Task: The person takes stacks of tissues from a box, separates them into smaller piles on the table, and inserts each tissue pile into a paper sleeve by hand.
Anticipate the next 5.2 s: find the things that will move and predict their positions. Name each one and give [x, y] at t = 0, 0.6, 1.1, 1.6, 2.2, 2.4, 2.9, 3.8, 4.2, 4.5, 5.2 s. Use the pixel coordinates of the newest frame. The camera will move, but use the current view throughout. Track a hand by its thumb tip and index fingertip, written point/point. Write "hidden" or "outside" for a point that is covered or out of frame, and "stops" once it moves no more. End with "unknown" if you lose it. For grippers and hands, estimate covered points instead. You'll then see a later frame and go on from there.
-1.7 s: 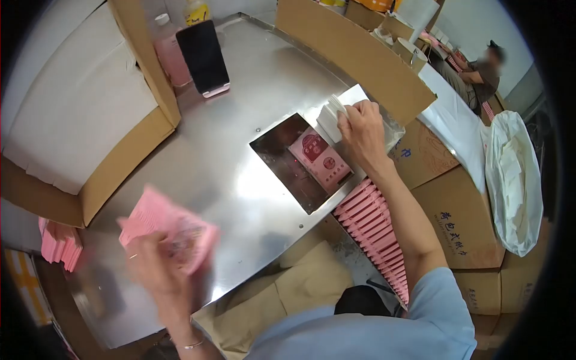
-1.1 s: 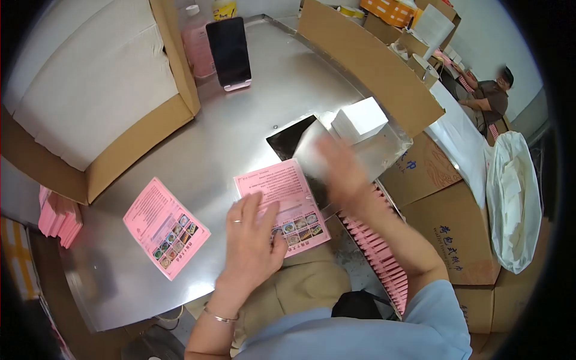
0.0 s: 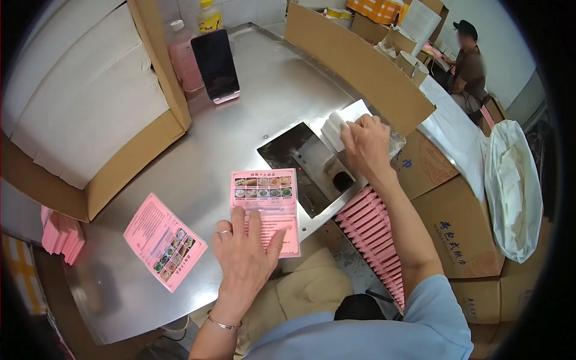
pink printed paper sleeve: [265, 212] [278, 218] [277, 218] [277, 220] [287, 177] [302, 181] [302, 181] hidden hidden hidden hidden
pink printed paper sleeve: [165, 241] [165, 241] [165, 241] [165, 241] [165, 241] [163, 236] [219, 212] [246, 214] [250, 217] [264, 220] [265, 219]
thin bundle of white tissues: [337, 128] [337, 129] [347, 118] [343, 117] hidden hidden hidden hidden hidden hidden hidden
thin bundle of white tissues: hidden hidden hidden hidden hidden hidden [335, 127] [250, 202] hidden hidden hidden
left hand: [276, 233]/[254, 213] [276, 240]/[268, 218] [274, 238]/[266, 219] [271, 239]/[265, 218] [255, 261]/[250, 231] [185, 261]/[174, 245] [231, 252]/[235, 235] [269, 234]/[242, 202] [274, 239]/[242, 216] [278, 237]/[252, 215] [279, 236]/[251, 223]
right hand: [344, 131]/[349, 129] [343, 131]/[347, 128] [352, 125]/[352, 114] [350, 126]/[346, 106] [286, 175]/[287, 173] [319, 160]/[323, 157] [340, 129]/[345, 127] [263, 227]/[253, 220] [340, 131]/[346, 129] [340, 136]/[342, 131] [347, 129]/[348, 133]

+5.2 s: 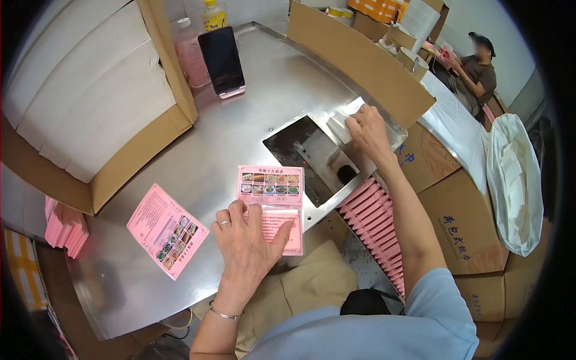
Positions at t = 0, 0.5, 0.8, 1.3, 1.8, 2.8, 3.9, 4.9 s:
pink printed paper sleeve: [270, 210] [282, 217] [265, 178] [327, 158] [327, 158] hidden hidden hidden
pink printed paper sleeve: [167, 231] [167, 231] [167, 231] [170, 226] [263, 202] [269, 193] [275, 173] hidden
thin bundle of white tissues: [342, 121] [282, 190] hidden hidden hidden hidden hidden hidden
thin bundle of white tissues: hidden hidden hidden [341, 120] [347, 119] [270, 199] hidden hidden
left hand: [285, 224]/[257, 211] [282, 247]/[264, 215] [264, 225]/[264, 185] [168, 252]/[163, 241] [268, 234]/[267, 220] [295, 224]/[261, 194] [274, 223]/[272, 186] unknown
right hand: [350, 122]/[351, 126] [304, 205]/[287, 192] [267, 185]/[263, 176] [344, 127]/[349, 121] [355, 125]/[353, 114] [344, 129]/[350, 129] [272, 174]/[267, 164] unknown

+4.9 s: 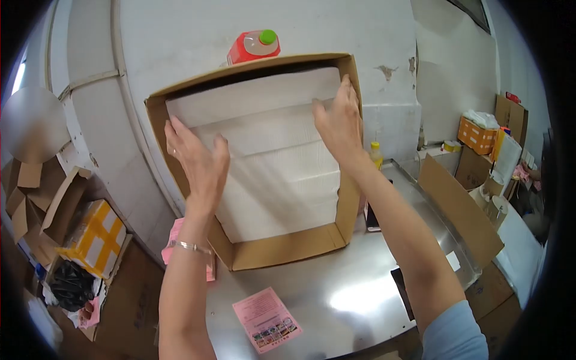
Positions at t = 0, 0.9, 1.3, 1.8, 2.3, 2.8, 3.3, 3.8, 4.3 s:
long white tissue stack: [254, 95] [249, 97] [312, 170] [362, 255] [356, 251] [378, 255] [400, 237] [387, 239] [389, 236]
left hand: [215, 138]/[173, 118] [214, 121]/[201, 89] [225, 227]/[195, 193] [306, 271]/[276, 251] [322, 285]/[307, 261] [351, 282]/[333, 264] [371, 255]/[376, 235] [416, 259]/[429, 238] [395, 261]/[406, 238]
right hand: [314, 104]/[345, 73] [295, 102]/[299, 70] [363, 191]/[379, 158] [414, 234]/[422, 216] [389, 253]/[405, 225] [414, 248]/[422, 224] [432, 251]/[436, 234] [445, 244]/[444, 231] [406, 249]/[416, 233]

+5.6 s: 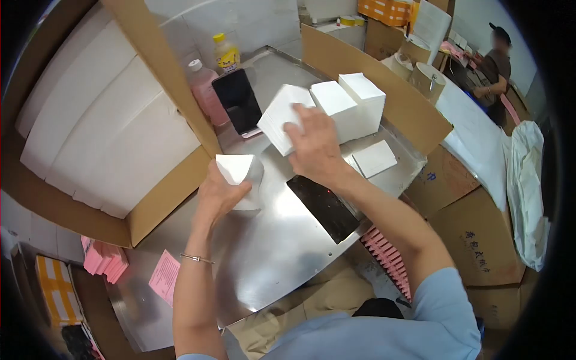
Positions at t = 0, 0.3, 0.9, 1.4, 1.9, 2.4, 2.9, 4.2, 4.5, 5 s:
pink printed paper sleeve: [167, 279] [167, 279] [167, 279] [167, 279] [182, 282] [179, 275] [265, 257] [291, 244] [306, 251] [316, 205]
long white tissue stack: [239, 178] [255, 148] [283, 125] [320, 86] stops
white tissue pile: [364, 103] [364, 103] [377, 114] [375, 144] stops
white tissue pile: [335, 109] [335, 109] [344, 117] [357, 117] stops
white tissue pile: [286, 119] [302, 119] [311, 119] [339, 97] stops
thin bundle of white tissues: [374, 159] [374, 159] [399, 121] [427, 144] [380, 126] [375, 130] [383, 130] hidden hidden hidden
left hand: [248, 180]/[220, 161] [250, 144]/[256, 143] [273, 126]/[278, 128] [306, 88]/[287, 91] [191, 277]/[175, 261] [185, 282]/[180, 281] [273, 263]/[264, 269] [303, 268]/[276, 247] [304, 272]/[301, 250] [292, 283]/[285, 253]
right hand: [294, 148]/[288, 126] [340, 163]/[344, 141] [395, 124]/[392, 117] [439, 151]/[439, 137] [376, 140]/[375, 126] [377, 135]/[378, 132] [383, 137]/[381, 137] [377, 138]/[379, 139] [378, 155]/[372, 133] [317, 199]/[310, 194]

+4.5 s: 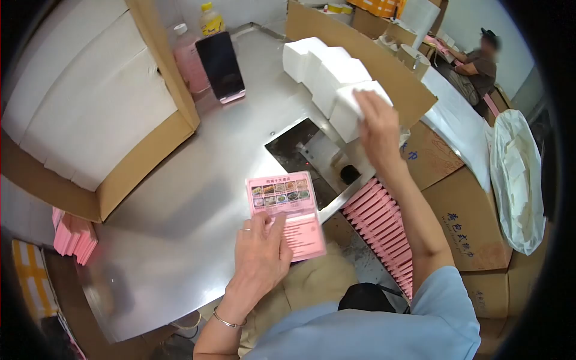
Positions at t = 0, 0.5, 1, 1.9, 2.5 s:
pink printed paper sleeve: [286, 217] [295, 170] [301, 174] hidden hidden
stack of pink paper sleeves: hidden hidden [58, 239] [99, 262] [133, 257]
left hand: [285, 242]/[281, 216] [272, 253]/[264, 216] [40, 235]/[34, 231] [109, 261]/[76, 245] [129, 260]/[108, 253]
right hand: [362, 119]/[356, 94] [297, 164]/[290, 160] [283, 218]/[273, 213] [281, 220]/[268, 213] [280, 224]/[265, 217]

